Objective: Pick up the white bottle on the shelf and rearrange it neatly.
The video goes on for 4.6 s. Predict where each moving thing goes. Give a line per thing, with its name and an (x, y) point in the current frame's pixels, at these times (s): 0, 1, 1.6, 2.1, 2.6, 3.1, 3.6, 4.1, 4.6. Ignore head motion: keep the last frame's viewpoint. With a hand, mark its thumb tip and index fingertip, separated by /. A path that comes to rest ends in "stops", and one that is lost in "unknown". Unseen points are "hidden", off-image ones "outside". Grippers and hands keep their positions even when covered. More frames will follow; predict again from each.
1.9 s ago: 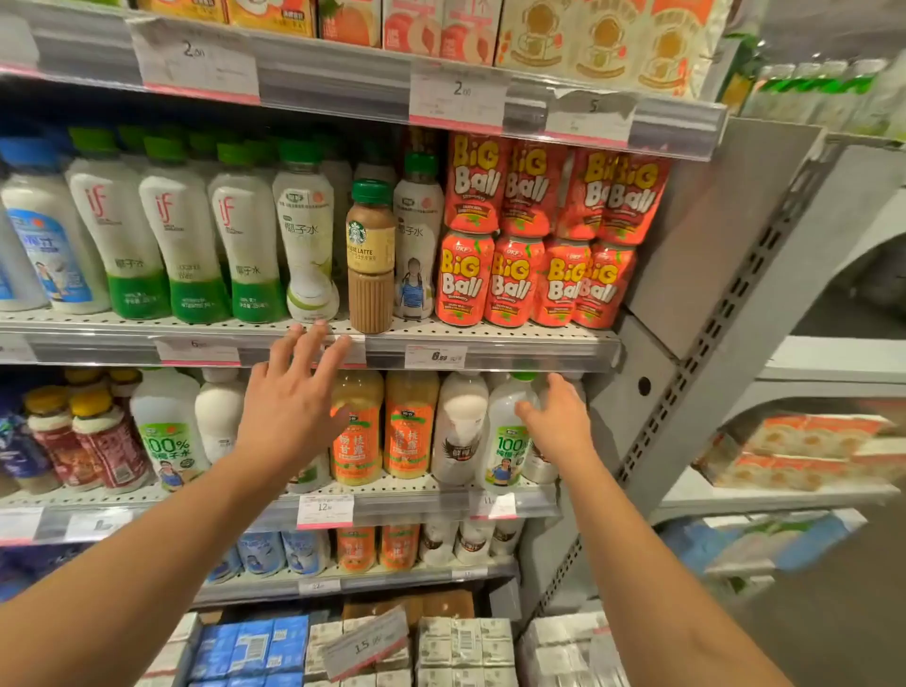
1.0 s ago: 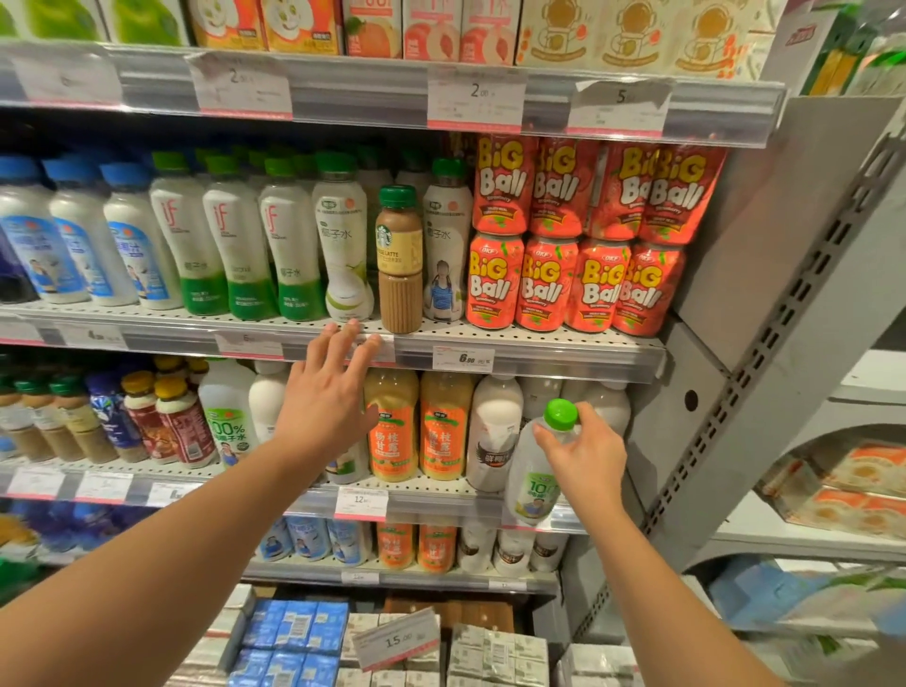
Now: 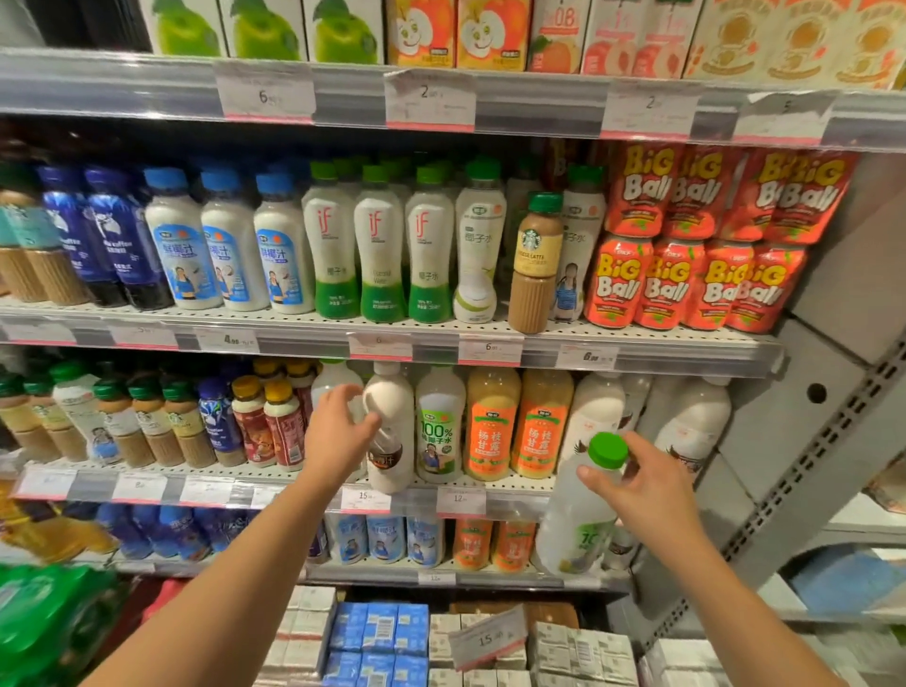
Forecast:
clear 100% coconut water bottle: (580, 507) (476, 478) (400, 463) (376, 430) (383, 428) (388, 414) stops
white bottle with white cap: (388, 429) (371, 446) (279, 448) (234, 468) (255, 473) (318, 481) (475, 452) (617, 474) (672, 447)
left hand: (380, 415)/(362, 392) (395, 437)/(358, 403) (302, 438)/(257, 396) (259, 459)/(214, 411) (285, 469)/(244, 412) (343, 466)/(309, 423) (507, 471)/(464, 421) (545, 406)/(534, 364) (518, 399)/(514, 337)
right hand: (578, 469)/(595, 456) (478, 439)/(493, 431) (391, 415)/(407, 411) (371, 384)/(396, 393) (371, 371)/(399, 389) (378, 458)/(381, 436) (443, 501)/(498, 453) (576, 500)/(633, 471) (642, 462)/(693, 445)

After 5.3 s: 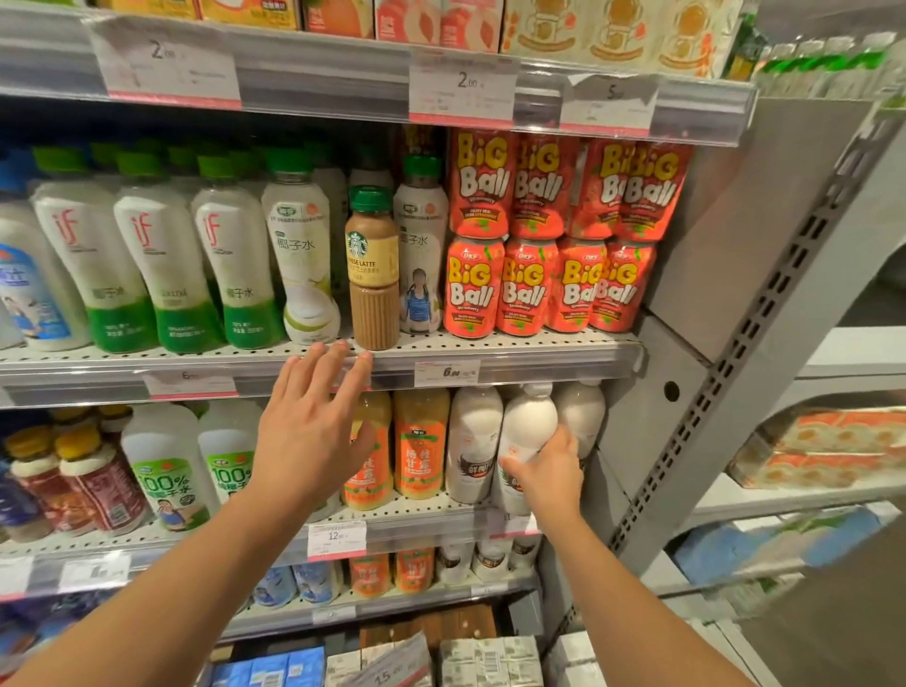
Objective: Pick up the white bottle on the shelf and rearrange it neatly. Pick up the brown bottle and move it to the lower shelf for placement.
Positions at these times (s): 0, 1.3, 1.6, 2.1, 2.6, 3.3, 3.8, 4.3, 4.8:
brown Starbucks latte bottle: (372, 269) (372, 269) (372, 269) (367, 276) (357, 328) outside outside outside outside
left hand: (367, 426)/(358, 357) (371, 428)/(361, 357) (371, 429)/(364, 356) (355, 426)/(360, 355) (325, 477)/(344, 428) outside outside outside outside
right hand: (497, 459)/(550, 431) (440, 432)/(450, 437) (388, 272)/(388, 269) (333, 233)/(361, 180) (316, 325)/(350, 246) outside outside outside outside

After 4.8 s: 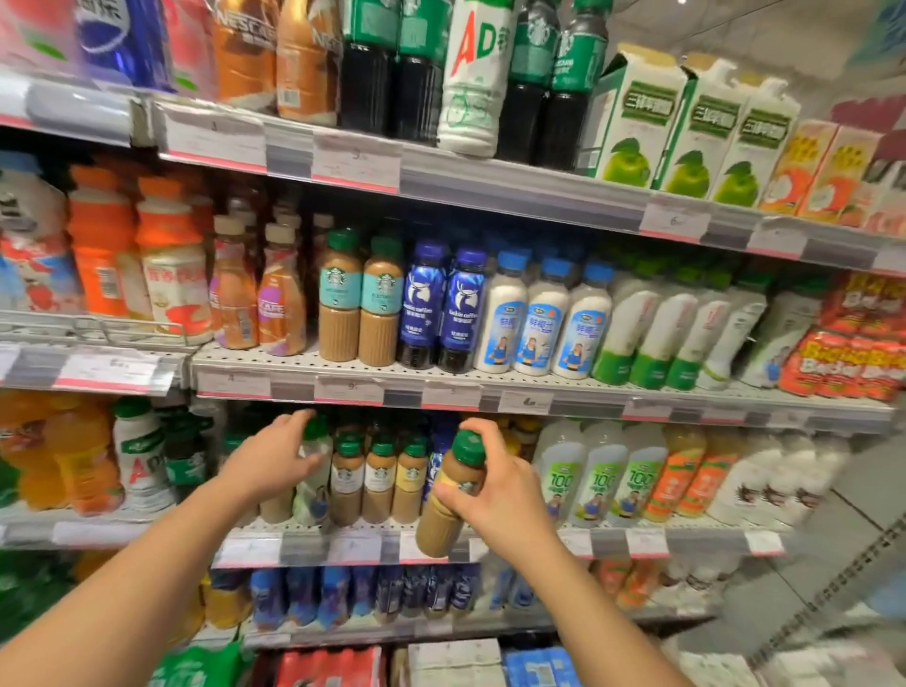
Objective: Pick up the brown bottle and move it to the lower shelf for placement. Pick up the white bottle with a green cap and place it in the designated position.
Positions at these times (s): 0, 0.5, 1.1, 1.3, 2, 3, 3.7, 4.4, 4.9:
brown Starbucks latte bottle: (452, 494) (446, 488) (339, 483) (312, 487) (311, 488) (319, 479) stops
slim white bottle with green cap: (314, 475) (313, 479) (235, 522) (175, 556) (148, 601) (298, 535) (651, 482) (861, 398) (833, 343)
left hand: (326, 454)/(312, 408) (331, 450)/(313, 417) (229, 478)/(209, 466) (167, 506)/(148, 494) (147, 545)/(125, 539) (318, 470)/(285, 466) (665, 422)/(617, 412) (625, 445)/(609, 398) (624, 443)/(605, 402)
right hand: (438, 487)/(461, 430) (425, 484)/(448, 429) (320, 483)/(344, 435) (290, 487)/(309, 441) (290, 475)/(317, 433) (317, 531)/(322, 478) (625, 496)/(624, 455) (814, 398)/(826, 378) (785, 338)/(801, 329)

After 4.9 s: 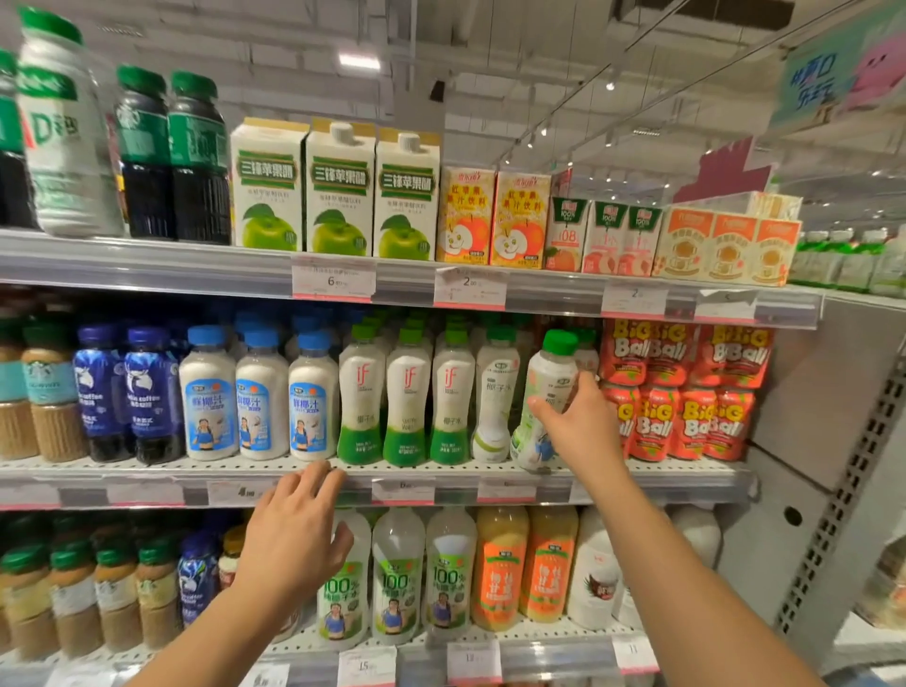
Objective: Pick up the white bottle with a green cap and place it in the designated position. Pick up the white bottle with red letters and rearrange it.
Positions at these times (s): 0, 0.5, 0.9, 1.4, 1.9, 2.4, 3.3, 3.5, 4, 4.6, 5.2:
left hand: (343, 538)/(335, 487) (343, 542)/(333, 494) (342, 541)/(331, 496) (503, 408)/(517, 379) (551, 388)/(567, 334) (541, 386)/(558, 346) (522, 397)/(550, 352) (532, 401)/(553, 358) (413, 373)/(410, 330) (107, 357)/(97, 305) outside
right hand: (530, 398)/(557, 386) (522, 430)/(558, 425) (538, 420)/(559, 423) (582, 340)/(587, 331) (577, 359)/(578, 342) (572, 366)/(583, 349) (578, 369)/(580, 319) (581, 386)/(586, 332) (505, 412)/(502, 367) (308, 397)/(303, 353) (64, 309)/(86, 281)

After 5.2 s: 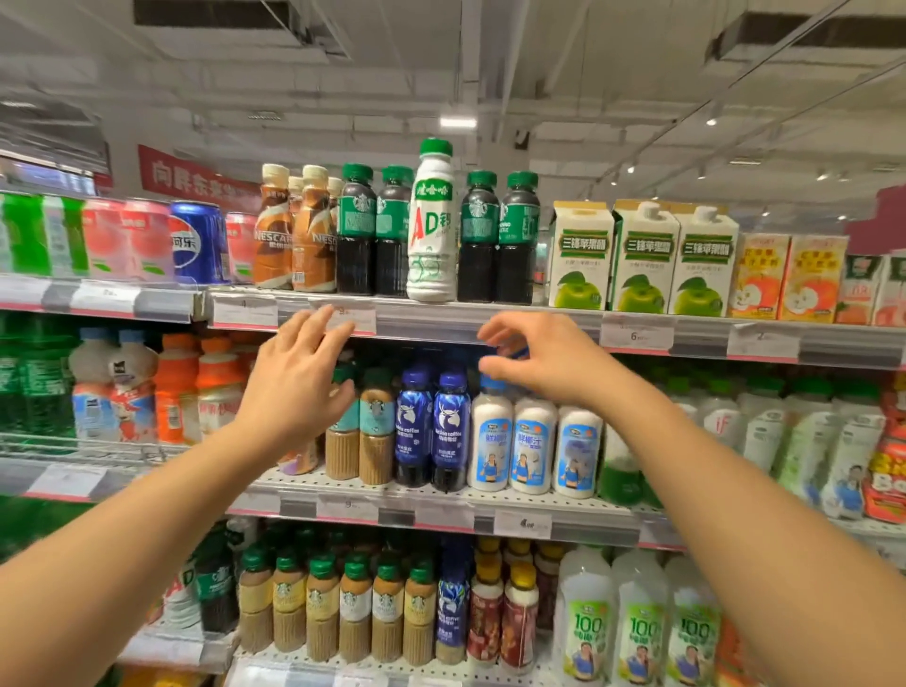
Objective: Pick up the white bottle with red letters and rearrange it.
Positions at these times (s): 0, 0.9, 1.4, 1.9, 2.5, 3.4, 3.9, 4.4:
white bottle with red AD letters: (432, 221) (429, 225) (409, 229) (458, 402) (436, 548) (262, 559) (248, 570) (234, 578)
left hand: (353, 384)/(348, 319) (338, 399)/(343, 328) (348, 396)/(344, 322) (333, 471)/(337, 418) (137, 610)/(151, 593) (175, 565)/(193, 526) (210, 565)/(225, 538) (196, 577)/(213, 550)
right hand: (480, 364)/(479, 340) (397, 207)/(439, 138) (395, 217)/(430, 133) (438, 385)/(500, 289) (411, 530)/(476, 417) (234, 547)/(304, 482) (231, 566)/(277, 514) (222, 578)/(260, 526)

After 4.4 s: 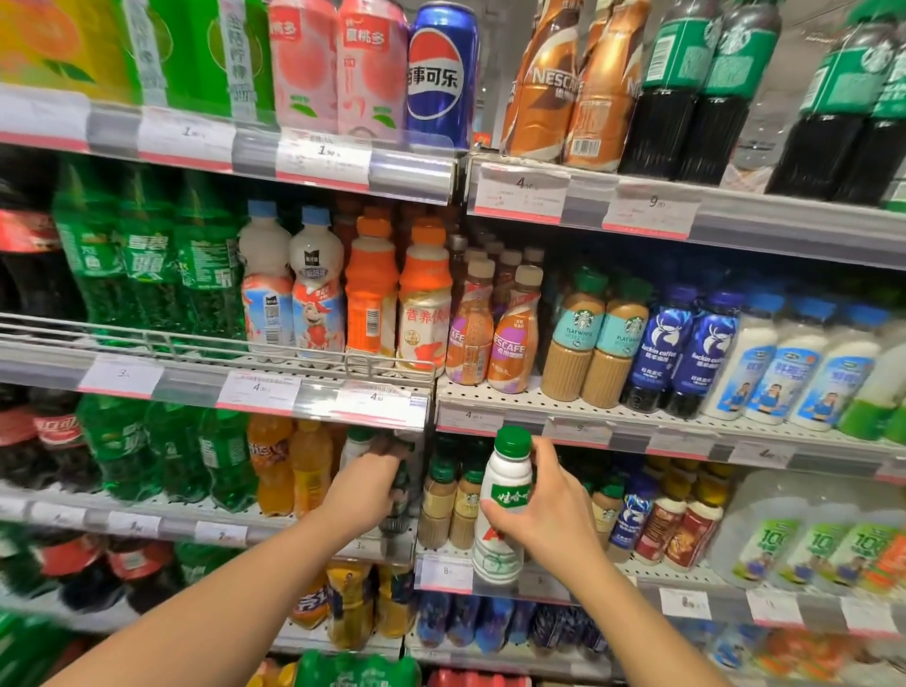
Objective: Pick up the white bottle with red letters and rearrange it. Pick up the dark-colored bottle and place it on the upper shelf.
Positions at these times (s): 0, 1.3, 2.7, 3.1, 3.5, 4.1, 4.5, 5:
white bottle with red AD letters: (503, 506) (371, 497) (386, 486) (424, 488) (489, 491) (489, 491) hidden hidden
dark Starbucks coffee bottle: (396, 496) (264, 527) (313, 540) (408, 524) (536, 476) (737, 289) (886, 111) (835, 89)
left hand: (397, 489)/(403, 462) (260, 527)/(260, 486) (328, 518)/(321, 481) (421, 480)/(417, 451) (552, 397)/(543, 374) (608, 266)/(622, 198) (609, 255)/(611, 198) (613, 258)/(611, 192)
right hand: (482, 504)/(515, 453) (372, 475)/(411, 449) (382, 481)/(406, 440) (390, 558)/(405, 480) (520, 486)/(533, 427) (777, 280)/(769, 240) (899, 103)/outside (810, 61)/outside

